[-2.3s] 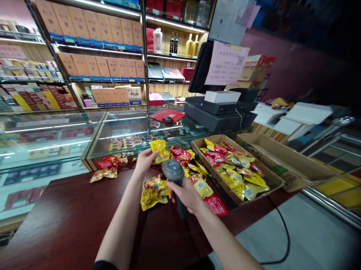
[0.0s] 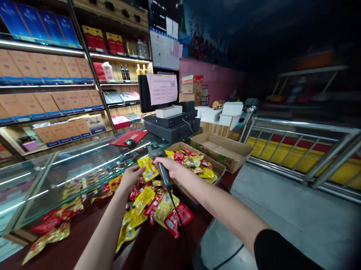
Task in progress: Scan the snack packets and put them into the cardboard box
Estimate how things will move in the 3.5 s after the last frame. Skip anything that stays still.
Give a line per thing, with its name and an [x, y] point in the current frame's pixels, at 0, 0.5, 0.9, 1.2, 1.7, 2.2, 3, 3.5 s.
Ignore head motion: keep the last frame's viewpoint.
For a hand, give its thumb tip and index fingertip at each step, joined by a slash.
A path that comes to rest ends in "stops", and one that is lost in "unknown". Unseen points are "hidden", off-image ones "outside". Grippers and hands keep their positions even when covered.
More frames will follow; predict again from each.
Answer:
dark grey barcode scanner: [172, 163] [189, 145] [158, 164] [136, 184] [136, 203] [137, 203] [134, 200] [126, 221]
yellow snack packet: [135, 218] [135, 218] [135, 218] [135, 218] [135, 218] [128, 215] [127, 197] [120, 188]
left hand: [147, 167]/[147, 167] [172, 150]/[166, 147] [139, 169]/[135, 163] [117, 193]/[115, 185] [125, 212]/[123, 210] [120, 220]/[118, 216] [120, 203]/[123, 201] [114, 197]/[116, 195]

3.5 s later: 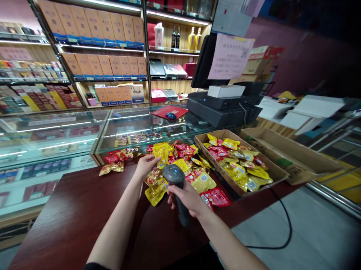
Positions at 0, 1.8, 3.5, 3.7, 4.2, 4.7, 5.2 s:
dark grey barcode scanner: [175, 181] [179, 159] [186, 164] [179, 173] [175, 177] [181, 163] [170, 174]
yellow snack packet: [156, 192] [156, 192] [156, 192] [156, 192] [159, 191] [163, 158] [157, 152]
left hand: [162, 159]/[161, 157] [165, 160]/[165, 161] [166, 161]/[163, 157] [159, 174]/[158, 172] [158, 195]/[157, 186] [163, 158]/[160, 154] [157, 150]/[156, 148]
right hand: [168, 186]/[168, 187] [175, 163]/[172, 160] [182, 169]/[178, 166] [175, 179]/[171, 174] [171, 183]/[168, 180] [177, 167]/[174, 162] [164, 179]/[164, 181]

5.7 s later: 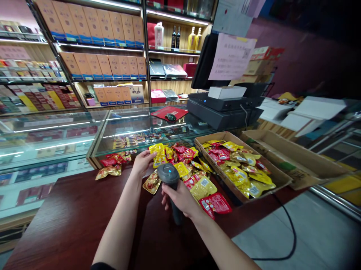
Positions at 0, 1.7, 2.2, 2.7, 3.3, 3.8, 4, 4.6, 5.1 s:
dark grey barcode scanner: [170, 179] [253, 133] [222, 145] [173, 167] [175, 167] [176, 166] [172, 166] [175, 178] [172, 183]
yellow snack packet: [158, 154] [219, 139] [228, 147] stops
small gold snack packet: [152, 182] [152, 182] [152, 182] [152, 182] [157, 177] [160, 178] [162, 182] [156, 161] [157, 158]
left hand: [158, 154]/[155, 153] [228, 139]/[223, 132] [198, 145]/[196, 139] [157, 168]/[156, 160] [161, 179]/[161, 177] [163, 170]/[162, 174] [169, 178]/[168, 175] [160, 160]/[157, 158] [160, 159]/[156, 158]
right hand: [162, 185]/[163, 191] [241, 133]/[244, 135] [216, 142]/[218, 144] [169, 171]/[167, 171] [169, 171]/[167, 168] [172, 171]/[169, 169] [169, 174]/[167, 172] [169, 182]/[168, 182] [165, 189]/[166, 193]

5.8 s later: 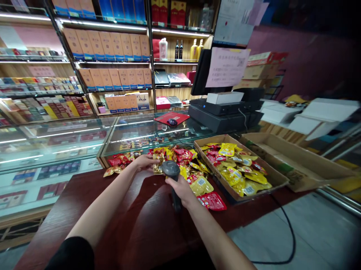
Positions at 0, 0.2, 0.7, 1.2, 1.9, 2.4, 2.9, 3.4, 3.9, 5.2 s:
dark grey barcode scanner: [171, 174] [179, 169] [226, 144] [215, 154] [194, 174] [187, 171] [171, 167] [159, 181] [161, 181] [233, 143]
small gold snack packet: [159, 164] [165, 174] [204, 149] hidden hidden hidden hidden hidden hidden hidden
yellow snack packet: [182, 172] [182, 172] [182, 172] [182, 172] [177, 174] [173, 179] [158, 169] [152, 153] [155, 157] [210, 142]
left hand: [161, 162]/[159, 161] [168, 167]/[167, 167] [211, 144]/[208, 145] [197, 150]/[194, 149] [171, 170]/[170, 166] [172, 181]/[172, 180] [159, 172]/[159, 170] [154, 156]/[152, 154] [157, 160]/[156, 157] [216, 142]/[212, 143]
right hand: [166, 179]/[165, 175] [174, 174]/[171, 170] [220, 146]/[217, 145] [210, 156]/[207, 153] [188, 176]/[187, 175] [182, 175]/[181, 173] [163, 173]/[163, 168] [152, 188]/[154, 190] [155, 189]/[156, 190] [224, 144]/[224, 145]

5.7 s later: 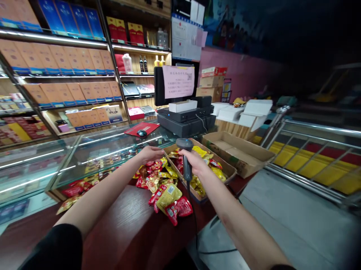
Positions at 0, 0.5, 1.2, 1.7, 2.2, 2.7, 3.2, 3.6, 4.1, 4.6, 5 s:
dark grey barcode scanner: [185, 149] [145, 161] [130, 173] [145, 176] [193, 190] [167, 207] [147, 201] [152, 200] [134, 230] stops
pale gold snack packet: [169, 197] [169, 197] hidden hidden [179, 209] [131, 206] [129, 213] [127, 220] stops
red snack packet: hidden hidden hidden hidden [166, 220] [148, 213] [138, 207] [130, 202] [122, 194] stops
bunch of red and yellow snack packets: [151, 172] [151, 172] [130, 181] [119, 201] [82, 243] stops
left hand: [166, 152]/[163, 150] [119, 172]/[117, 170] [125, 178]/[126, 174] [125, 208]/[119, 194] [204, 253]/[201, 224] [150, 229]/[147, 210] [143, 215]/[134, 210] [138, 203]/[134, 204] [127, 190]/[124, 189] [127, 187]/[124, 186] [127, 187]/[123, 186]
right hand: [179, 152]/[179, 153] [140, 165]/[140, 165] [130, 180]/[126, 172] [142, 185]/[141, 183] [188, 200]/[187, 198] [164, 220]/[162, 212] [145, 210]/[144, 208] [149, 209]/[143, 203] [121, 245]/[124, 240] [124, 243]/[129, 243] [122, 246]/[128, 246]

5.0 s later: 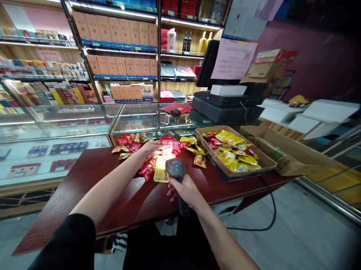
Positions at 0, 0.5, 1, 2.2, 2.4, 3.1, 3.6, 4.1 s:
dark grey barcode scanner: [176, 173] [192, 155] [243, 130] [175, 156] [174, 158] [180, 151] [182, 147] [176, 143]
pale gold snack packet: [161, 170] [161, 170] [161, 170] [161, 170] [162, 171] [164, 154] [167, 153] [164, 160]
red snack packet: [167, 147] [171, 150] [223, 135] [241, 141] stops
left hand: [168, 146]/[163, 146] [170, 149]/[166, 148] [215, 134]/[216, 133] [158, 167]/[157, 163] [159, 168]/[159, 160] [163, 154]/[159, 153] [166, 156]/[164, 154] [166, 157]/[165, 154]
right hand: [168, 178]/[170, 182] [187, 162]/[186, 158] [237, 136]/[235, 132] [171, 162]/[170, 160] [169, 165]/[170, 163] [178, 157]/[174, 154] [179, 153]/[176, 149] [175, 152]/[173, 151]

